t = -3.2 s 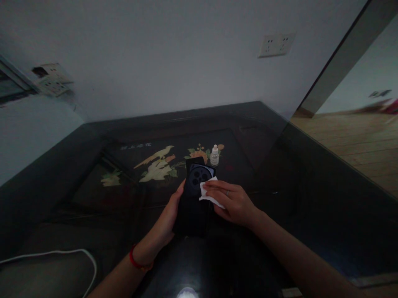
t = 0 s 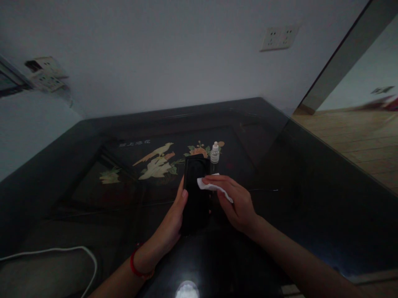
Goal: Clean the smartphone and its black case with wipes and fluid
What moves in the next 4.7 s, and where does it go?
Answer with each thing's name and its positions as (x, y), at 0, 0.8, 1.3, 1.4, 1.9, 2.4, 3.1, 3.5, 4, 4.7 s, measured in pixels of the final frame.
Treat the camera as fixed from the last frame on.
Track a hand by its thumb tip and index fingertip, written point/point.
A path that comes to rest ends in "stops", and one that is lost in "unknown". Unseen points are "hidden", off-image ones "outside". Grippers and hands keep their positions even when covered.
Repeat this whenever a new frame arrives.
black phone case: (197, 198) (200, 200) (197, 197) (196, 196) (201, 199) (194, 192) (198, 211) (200, 212) (199, 215) (191, 203)
white folded wipe: (212, 185) (227, 173) (217, 184) (224, 174) (217, 181) (218, 172) (225, 169) (213, 179) (206, 185) (222, 177)
left hand: (187, 186)/(189, 175) (190, 188)/(193, 180) (185, 186)/(193, 181) (184, 186)/(192, 181) (188, 188)/(191, 173) (181, 184)/(183, 172) (188, 190)/(209, 198) (193, 192)/(214, 203) (191, 193)/(204, 192) (178, 182)/(207, 190)
right hand: (219, 191)/(204, 182) (231, 179)/(217, 167) (221, 194)/(210, 186) (227, 184)/(217, 174) (219, 188)/(209, 183) (223, 171)/(214, 170) (228, 177)/(216, 163) (213, 197)/(200, 178) (208, 207)/(196, 186) (224, 192)/(210, 177)

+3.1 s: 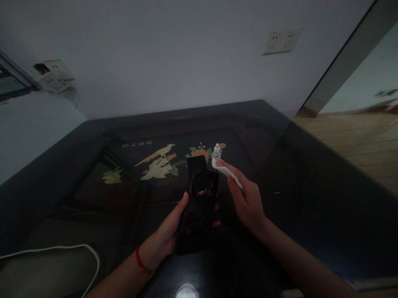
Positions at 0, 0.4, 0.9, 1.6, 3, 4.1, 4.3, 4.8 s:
black phone case: (199, 212) (202, 213) (201, 216) (193, 204) (202, 185) (189, 197) (187, 197) (184, 199)
white folded wipe: (227, 171) (214, 180) (208, 187) (223, 179) (197, 215) (189, 234) (189, 234) (189, 249)
left hand: (189, 191)/(211, 199) (194, 193)/(216, 205) (193, 194)/(205, 193) (180, 183)/(208, 191) (189, 191)/(210, 196) (177, 181)/(204, 184) (175, 180)/(203, 181) (172, 177)/(196, 172)
right hand: (230, 179)/(217, 165) (215, 198)/(202, 180) (209, 209)/(198, 188) (226, 194)/(212, 179) (203, 238)/(188, 215) (196, 261)/(184, 236) (197, 267)/(184, 236) (196, 282)/(185, 250)

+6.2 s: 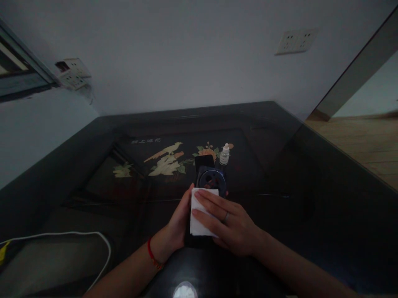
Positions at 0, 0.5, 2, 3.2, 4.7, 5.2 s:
black phone case: (210, 184) (196, 200) (208, 223) (199, 202) (190, 192) (207, 211)
white folded wipe: (205, 212) (220, 205) (216, 198) (227, 184) (203, 226) (232, 176)
left hand: (196, 186)/(220, 194) (186, 179)/(211, 183) (202, 189)/(225, 200) (185, 179)/(210, 181) (180, 174)/(202, 171) (199, 187)/(222, 198)
right hand: (211, 236)/(194, 214) (227, 230)/(213, 209) (222, 218)/(207, 201) (229, 199)/(216, 187) (215, 257)/(198, 229) (234, 190)/(221, 175)

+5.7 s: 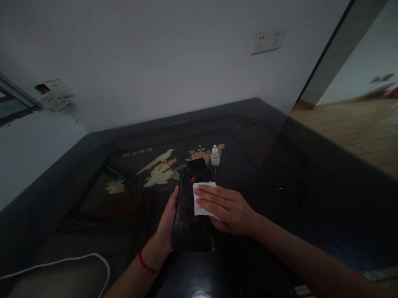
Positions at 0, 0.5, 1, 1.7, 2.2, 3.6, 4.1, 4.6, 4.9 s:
black phone case: (189, 210) (201, 222) (197, 209) (198, 223) (197, 227) (201, 215) (196, 201) (193, 205) (194, 212)
white folded wipe: (205, 199) (204, 196) (222, 173) (211, 193) (209, 197) (224, 183) (219, 182) (226, 171) (214, 184)
left hand: (183, 188)/(196, 184) (199, 195)/(210, 192) (182, 188)/(209, 194) (197, 200)/(212, 216) (194, 196)/(211, 206) (190, 200)/(199, 185) (199, 213)/(185, 174) (179, 187)/(200, 185) (184, 188)/(209, 195)
right hand: (209, 218)/(197, 204) (208, 215)/(195, 198) (227, 183)/(216, 166) (211, 210)/(201, 190) (208, 217)/(198, 197) (226, 188)/(210, 182) (221, 177)/(216, 179) (232, 167)/(228, 168) (218, 188)/(209, 183)

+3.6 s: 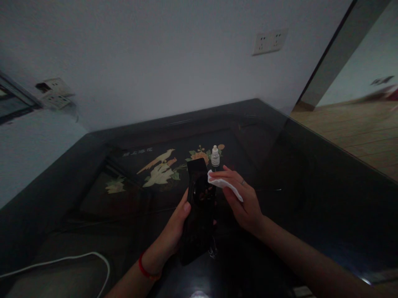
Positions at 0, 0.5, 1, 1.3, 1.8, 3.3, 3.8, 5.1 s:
black phone case: (200, 216) (195, 202) (192, 206) (194, 212) (193, 207) (175, 182) (168, 185) (168, 185)
white folded wipe: (224, 184) (218, 183) (226, 172) (214, 185) (211, 186) (222, 180) (213, 181) (208, 192)
black smartphone: (197, 166) (197, 166) (197, 166) (197, 166) (197, 166) (197, 166) (197, 166) (202, 215)
left hand: (190, 201)/(199, 186) (198, 214)/(185, 174) (179, 187)/(200, 186) (184, 189)/(208, 196) (185, 191)/(203, 194) (178, 178)/(171, 164) (191, 179)/(190, 172) (198, 204)/(211, 193)
right hand: (226, 189)/(210, 182) (221, 177)/(216, 180) (232, 168)/(228, 168) (217, 189)/(209, 184) (214, 195)/(209, 192) (227, 187)/(220, 182) (216, 176)/(210, 179) (216, 203)/(199, 191)

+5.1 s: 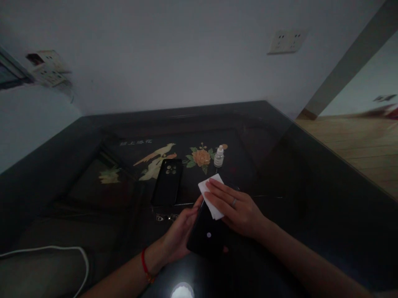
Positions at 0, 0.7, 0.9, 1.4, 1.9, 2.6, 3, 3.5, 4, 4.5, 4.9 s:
white folded wipe: (213, 196) (209, 197) (210, 194) (218, 181) (219, 180) (199, 223) (203, 212) (201, 229) (220, 182) (221, 190) (201, 236)
black smartphone: (208, 226) (208, 222) (207, 217) (205, 206) (204, 204) (202, 197) (196, 193) (191, 194) (202, 206) (197, 202) (196, 199)
left hand: (200, 207)/(213, 196) (193, 198)/(208, 190) (191, 196)/(204, 187) (187, 192)/(198, 181) (186, 193)/(197, 180) (184, 190)/(195, 180) (179, 188)/(189, 177) (177, 186)/(187, 175) (188, 196)/(197, 180) (182, 192)/(191, 176) (180, 189)/(192, 177)
right hand: (219, 208)/(203, 195) (214, 210)/(202, 198) (215, 210)/(203, 195) (220, 197)/(209, 184) (220, 198)/(209, 185) (207, 242)/(192, 226) (209, 242)/(196, 220) (214, 255)/(196, 228) (224, 200)/(212, 183) (225, 208)/(214, 190) (213, 266)/(198, 237)

